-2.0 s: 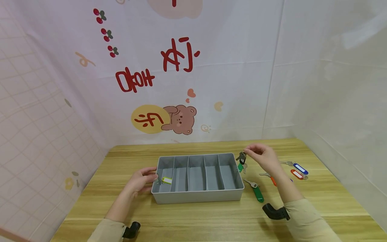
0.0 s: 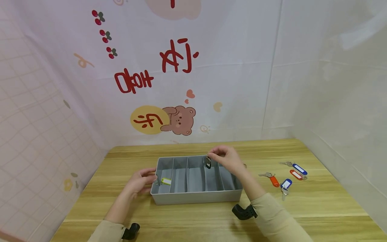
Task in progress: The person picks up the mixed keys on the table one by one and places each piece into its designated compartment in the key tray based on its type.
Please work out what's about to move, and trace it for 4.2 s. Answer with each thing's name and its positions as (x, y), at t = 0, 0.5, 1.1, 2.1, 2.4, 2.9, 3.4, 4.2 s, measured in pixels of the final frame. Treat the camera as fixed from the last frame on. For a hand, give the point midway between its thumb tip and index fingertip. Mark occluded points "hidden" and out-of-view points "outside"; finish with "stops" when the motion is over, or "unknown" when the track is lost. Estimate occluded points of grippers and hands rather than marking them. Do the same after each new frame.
key with black tag: (208, 163) (197, 166) (187, 167) (179, 171) (179, 172) (183, 174) stops
right hand: (209, 156) (197, 159) (186, 161) (181, 162) (181, 163) (184, 161) (184, 161) (196, 161)

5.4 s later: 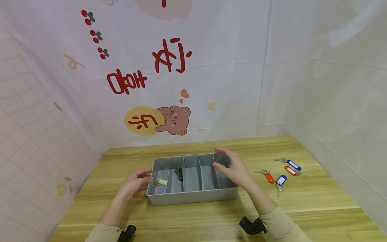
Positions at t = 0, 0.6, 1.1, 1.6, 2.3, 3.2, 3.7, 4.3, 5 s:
right hand: (215, 158) (227, 159) (238, 160) (246, 163) (252, 170) (251, 176) (252, 179) (251, 183) (252, 184)

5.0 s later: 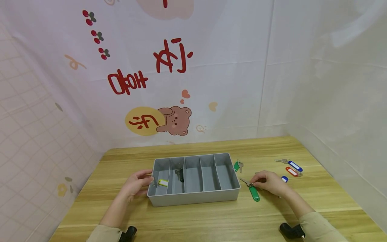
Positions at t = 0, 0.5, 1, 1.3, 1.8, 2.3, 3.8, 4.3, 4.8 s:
key with green tag: (253, 191) (252, 190) (252, 188) (251, 185) (253, 177) (255, 172) (244, 159) (234, 159) (226, 161)
right hand: (253, 185) (254, 184) (255, 180) (256, 178) (257, 173) (258, 167) (248, 154) (238, 154) (228, 155)

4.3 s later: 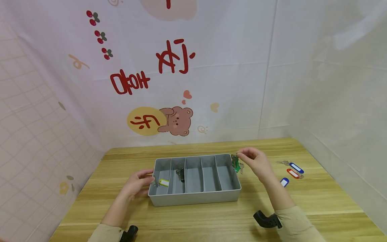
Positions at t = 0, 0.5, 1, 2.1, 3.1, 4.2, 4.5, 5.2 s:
key with green tag: (235, 161) (227, 162) (218, 163) (200, 162) (196, 165) (193, 179) stops
right hand: (239, 155) (229, 156) (219, 157) (200, 157) (195, 159) stops

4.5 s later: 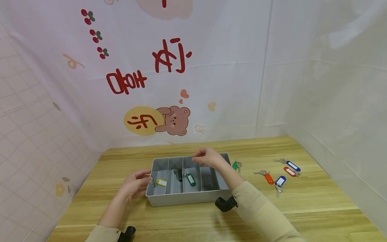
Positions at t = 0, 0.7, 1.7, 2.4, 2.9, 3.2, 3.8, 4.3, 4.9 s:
right hand: (193, 160) (195, 158) (205, 157) (222, 154) (230, 152) (232, 150) (237, 147) stops

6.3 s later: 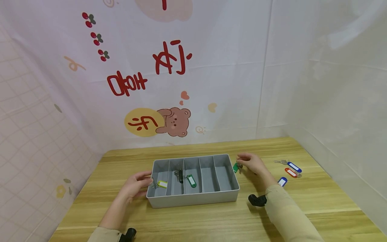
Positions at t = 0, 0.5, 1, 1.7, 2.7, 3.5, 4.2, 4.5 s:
key with green tag: (236, 167) (237, 167) (237, 167) (239, 168) (239, 162) (240, 158) (237, 153) (236, 152)
right hand: (239, 159) (238, 160) (238, 162) (241, 161) (243, 155) (244, 151) (241, 146) (239, 144)

